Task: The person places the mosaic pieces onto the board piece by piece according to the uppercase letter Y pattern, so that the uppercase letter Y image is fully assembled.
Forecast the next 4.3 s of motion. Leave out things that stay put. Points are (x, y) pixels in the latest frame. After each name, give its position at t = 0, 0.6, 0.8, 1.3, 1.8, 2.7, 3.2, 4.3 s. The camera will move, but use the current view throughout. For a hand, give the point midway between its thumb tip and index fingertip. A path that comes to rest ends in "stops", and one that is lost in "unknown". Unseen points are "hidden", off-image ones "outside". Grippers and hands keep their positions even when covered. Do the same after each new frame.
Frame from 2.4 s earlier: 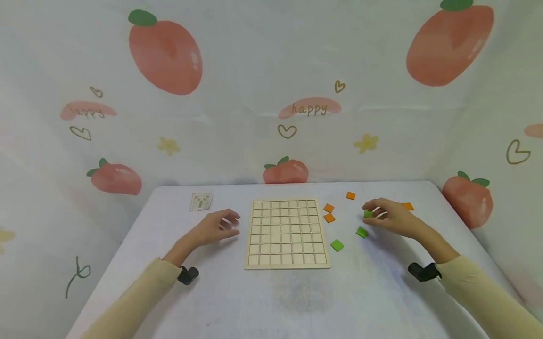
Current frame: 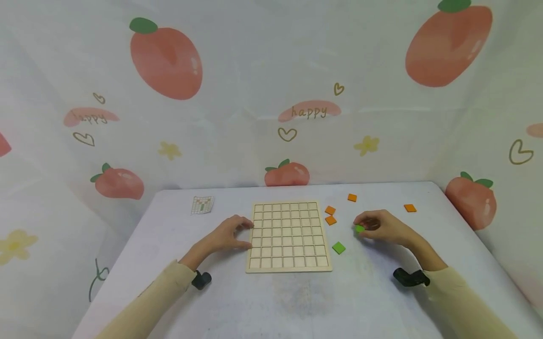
green square mosaic tile: (359, 229) (341, 223) (334, 222) (320, 221) (304, 229) (289, 246) stops
right hand: (357, 232) (337, 226) (331, 225) (316, 225) (301, 233) (285, 251) stops

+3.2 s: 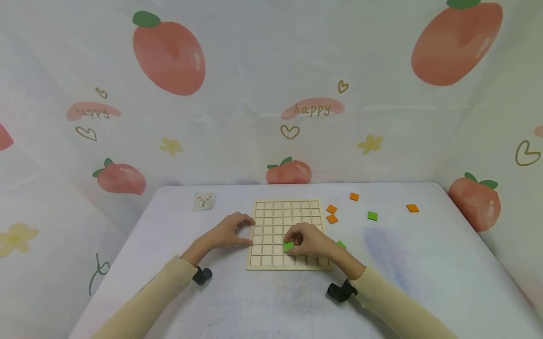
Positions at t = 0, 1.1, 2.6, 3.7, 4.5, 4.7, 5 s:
right hand: (284, 251) (284, 253) (340, 240) (336, 251) (336, 250) (336, 249) (336, 245)

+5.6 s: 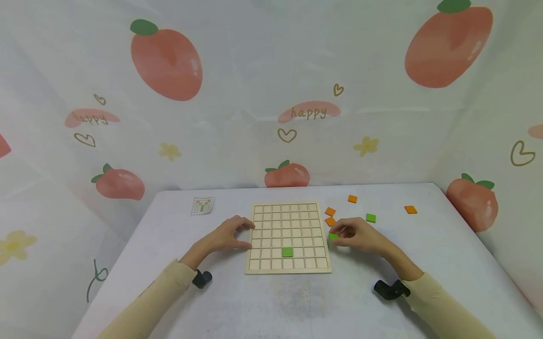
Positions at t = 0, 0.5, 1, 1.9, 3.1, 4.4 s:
green square mosaic tile: (333, 236) (324, 236) (310, 237) (292, 237) (287, 242) (287, 242)
right hand: (330, 241) (321, 241) (306, 242) (286, 241) (281, 245) (289, 240)

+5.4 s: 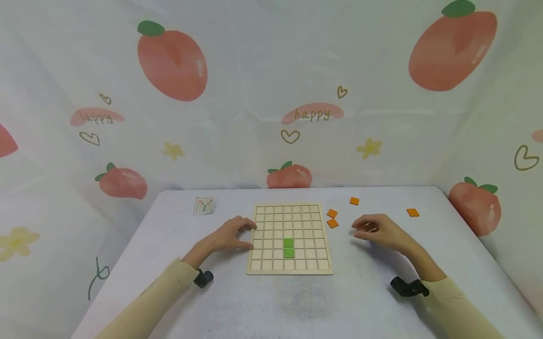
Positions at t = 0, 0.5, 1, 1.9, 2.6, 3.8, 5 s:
green square mosaic tile: (372, 220) (372, 220) (372, 220) (373, 219) (373, 219) (364, 221) (324, 220)
right hand: (353, 234) (371, 223) (372, 218) (369, 223) (369, 222) (362, 226) (321, 224)

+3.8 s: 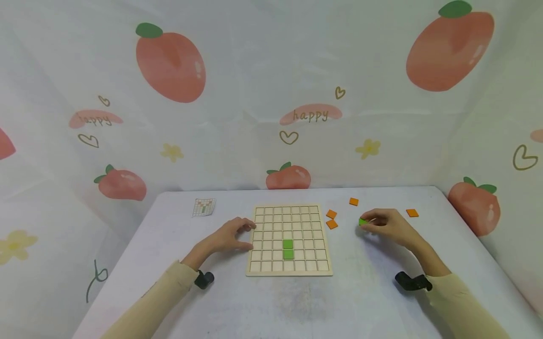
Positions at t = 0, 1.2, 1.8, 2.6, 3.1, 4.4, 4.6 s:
green square mosaic tile: (363, 221) (323, 221) (306, 224) (291, 231) stops
right hand: (362, 227) (320, 225) (303, 227) (287, 234) stops

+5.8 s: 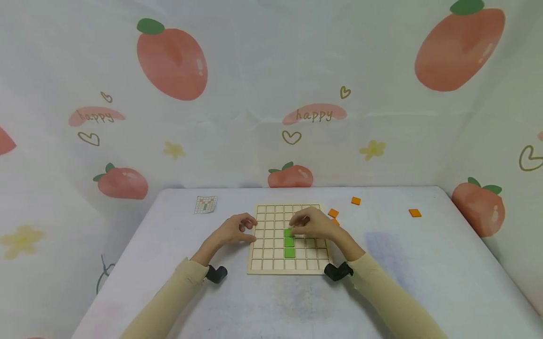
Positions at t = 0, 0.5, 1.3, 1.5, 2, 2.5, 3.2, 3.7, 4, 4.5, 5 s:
orange square mosaic tile: (335, 222) (335, 222) (335, 222) (335, 222) (335, 222) (335, 222) (334, 223) (333, 224) (334, 224) (332, 221) (324, 217)
right hand: (289, 232) (294, 239) (293, 245) (293, 245) (307, 235) (335, 226) (332, 227) (332, 227) (332, 228) (330, 225) (321, 221)

